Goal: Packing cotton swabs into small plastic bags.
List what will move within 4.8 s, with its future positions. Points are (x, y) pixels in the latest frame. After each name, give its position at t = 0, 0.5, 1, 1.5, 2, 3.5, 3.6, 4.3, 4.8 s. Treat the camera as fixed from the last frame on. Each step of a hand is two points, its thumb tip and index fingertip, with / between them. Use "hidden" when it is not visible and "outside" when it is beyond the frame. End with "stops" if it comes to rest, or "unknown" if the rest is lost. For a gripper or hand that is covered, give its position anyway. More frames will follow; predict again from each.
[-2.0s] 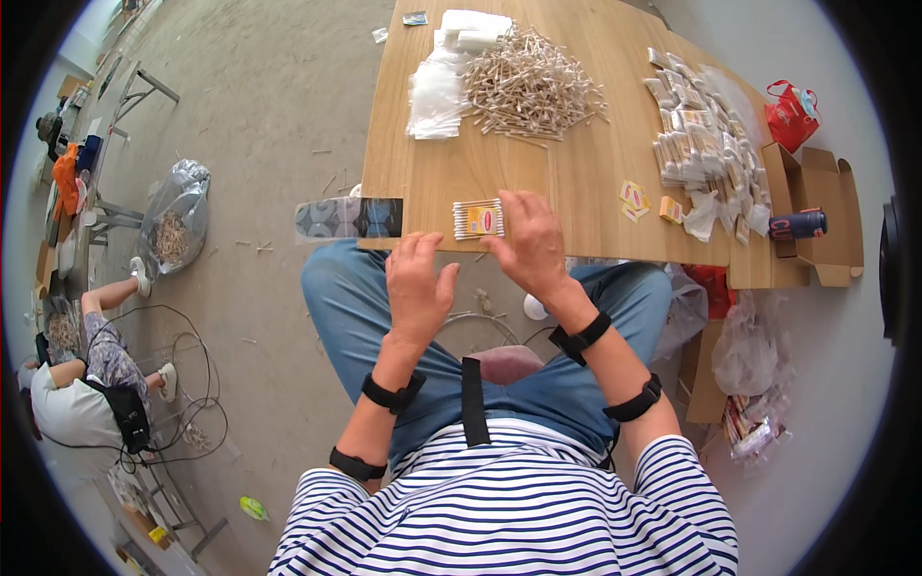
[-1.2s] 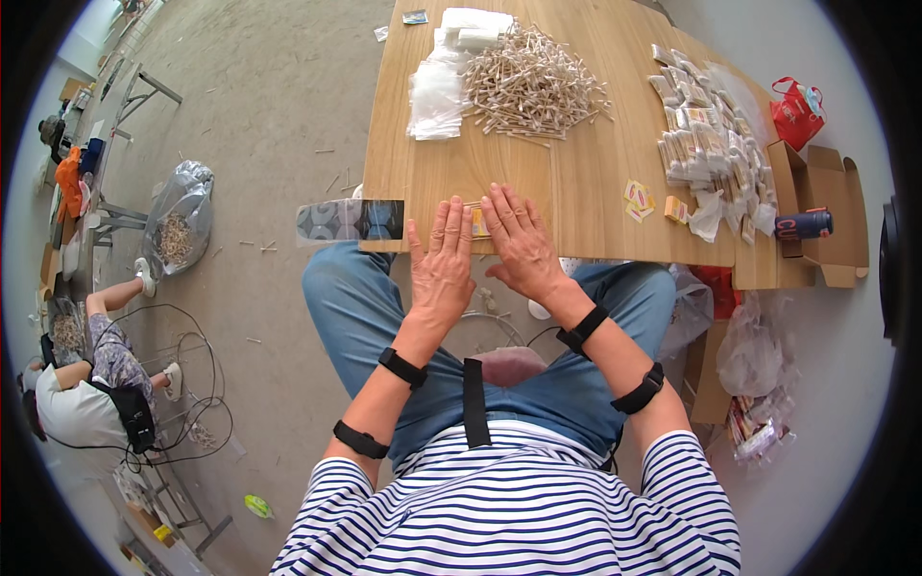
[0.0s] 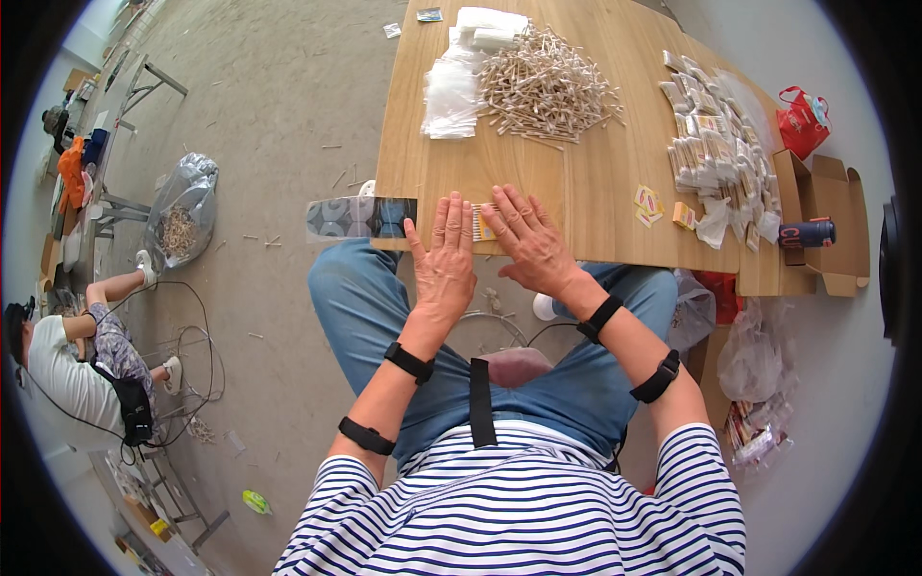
row of cotton swabs with yellow label: (487, 222) (483, 220) (485, 217) (495, 219) (467, 215) (383, 211) (380, 211) (364, 215) (380, 217)
small clear plastic bag: (340, 217) (340, 217) (340, 217) (340, 217) (366, 220) (346, 217) stops
right hand: (503, 270)/(488, 206) (499, 270)/(489, 204) (491, 264)/(490, 197) (491, 270)/(496, 200) (461, 270)/(467, 196) (386, 251)/(386, 191) (384, 249)/(385, 190) (376, 246)/(376, 193) (388, 261)/(408, 190)

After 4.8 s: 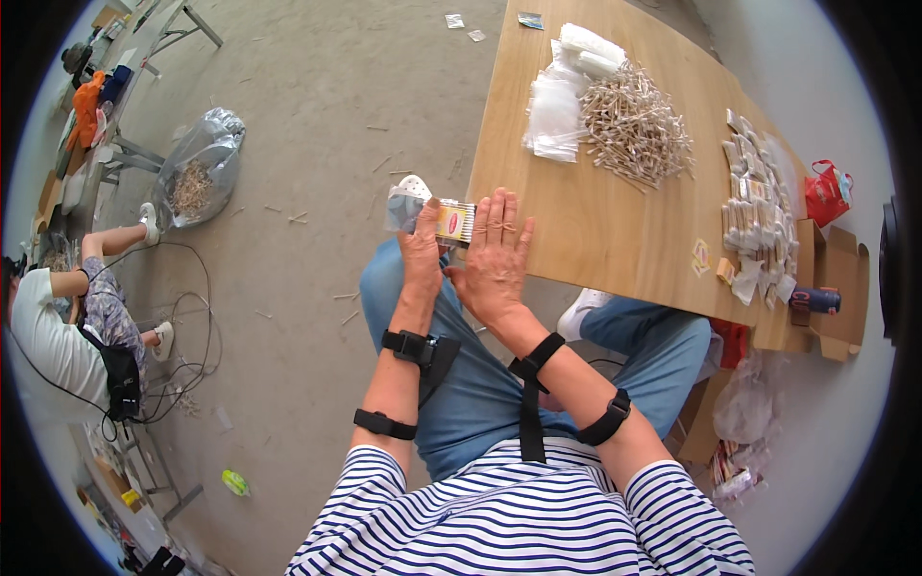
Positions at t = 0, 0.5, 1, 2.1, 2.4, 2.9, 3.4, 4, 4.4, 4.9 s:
left hand: (435, 199)/(435, 200) (431, 198)/(428, 198) (436, 213)/(443, 232) (585, 211)/(584, 166) (563, 259)/(563, 208) (551, 295)/(562, 242) (566, 307)/(581, 241) (559, 309)/(580, 243) (553, 306)/(573, 240) (565, 297)/(588, 220)
right hand: (449, 267)/(489, 199) (464, 246)/(476, 202) (493, 258)/(511, 208) (618, 217)/(630, 206) (612, 181)/(624, 173) (586, 237)/(588, 237) (589, 227)/(590, 225) (587, 214)/(587, 215) (595, 228)/(601, 224) (619, 194)/(618, 193)

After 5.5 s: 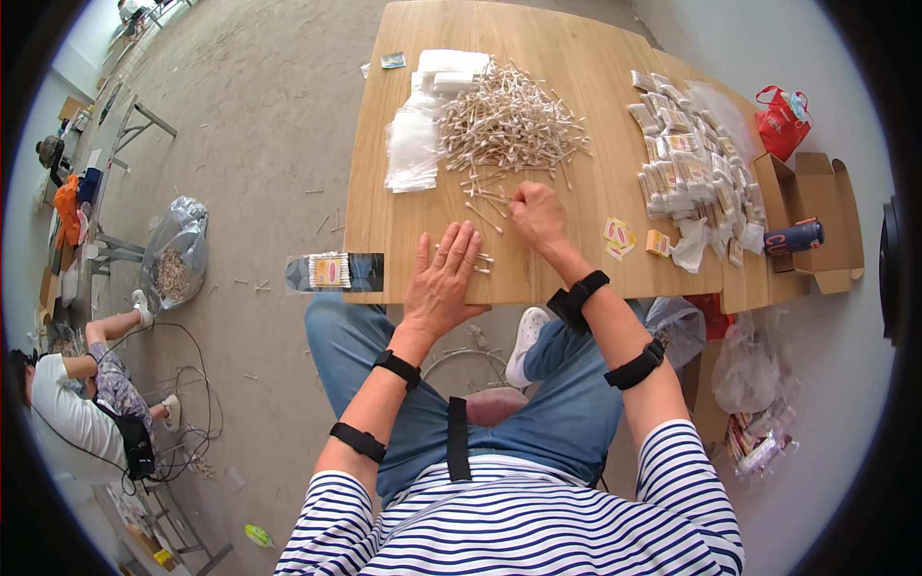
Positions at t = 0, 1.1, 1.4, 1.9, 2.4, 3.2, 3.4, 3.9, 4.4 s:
right hand: (507, 207)/(513, 206) (494, 216)/(492, 212) (491, 197)/(489, 193) (487, 223)/(488, 223) (536, 228)/(535, 226) (526, 196)/(520, 193) (505, 207)/(503, 205) (496, 225)/(494, 222) (496, 187)/(494, 183)

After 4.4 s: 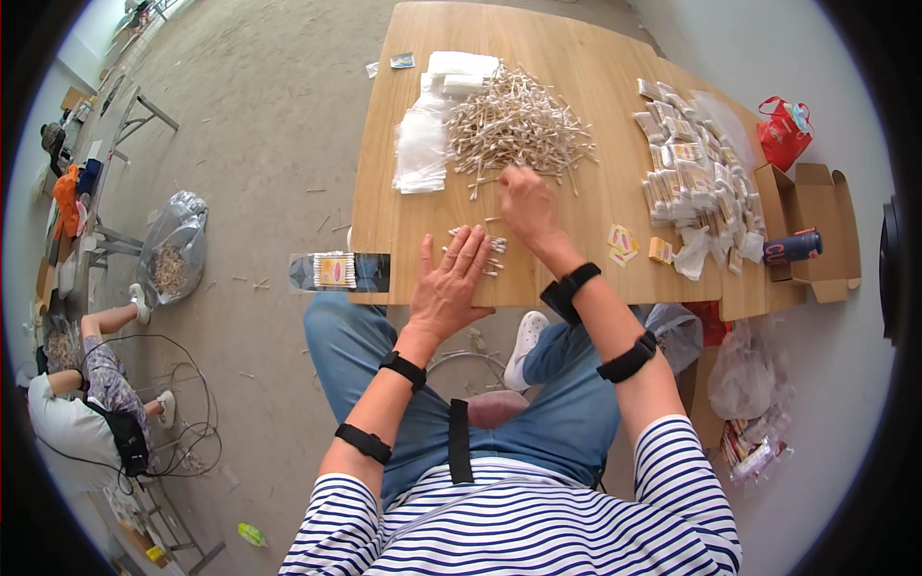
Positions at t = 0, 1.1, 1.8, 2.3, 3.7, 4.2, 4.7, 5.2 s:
right hand: (504, 191)/(502, 187) (514, 213)/(513, 206) (525, 214)/(520, 213) (501, 218)/(499, 218) (519, 182)/(520, 184) (490, 222)/(491, 225) (489, 241)/(490, 231) (471, 300)/(481, 232)

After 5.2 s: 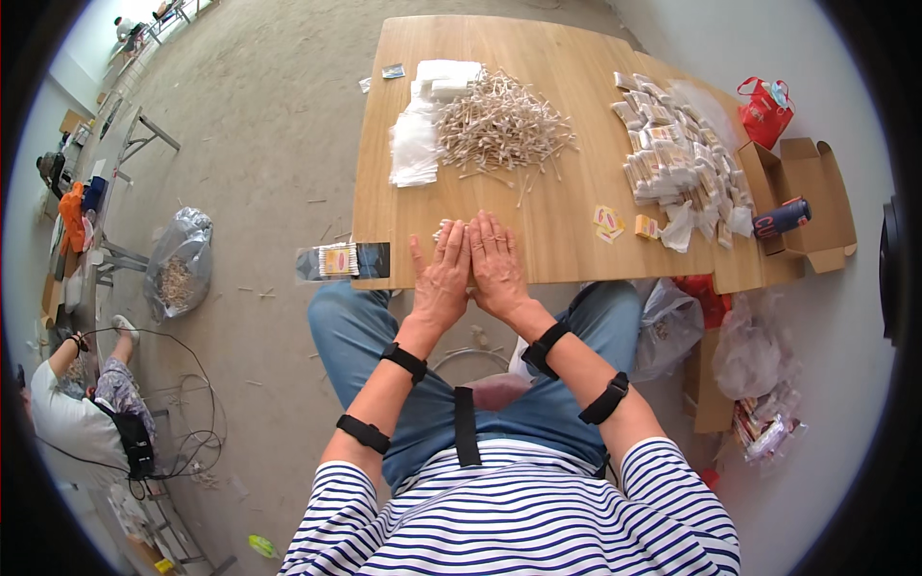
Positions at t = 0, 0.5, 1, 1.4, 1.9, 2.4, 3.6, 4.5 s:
left hand: (466, 291)/(465, 228) (453, 298)/(433, 229) (456, 304)/(440, 234) (455, 302)/(448, 236) (454, 306)/(448, 241) (468, 299)/(448, 239) unknown

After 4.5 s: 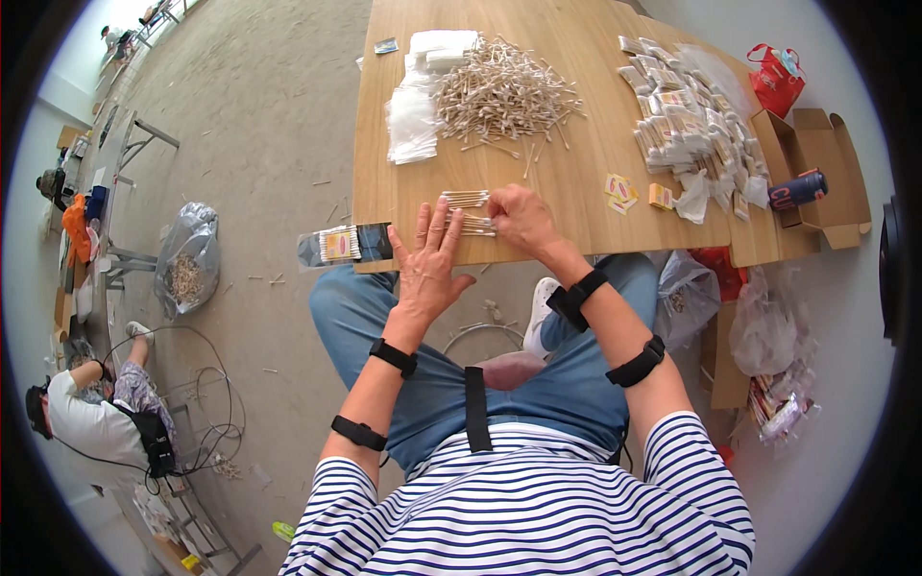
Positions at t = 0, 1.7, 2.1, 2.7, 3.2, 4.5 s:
bunch of unlabelled cotton swabs: (467, 213) (468, 214) (467, 214) (470, 213) (467, 214) (444, 221)
right hand: (497, 211)/(494, 214) (498, 210)/(494, 213) (497, 211)/(493, 212) (503, 205)/(497, 203) (480, 246)/(490, 192) (456, 257)/(448, 198)

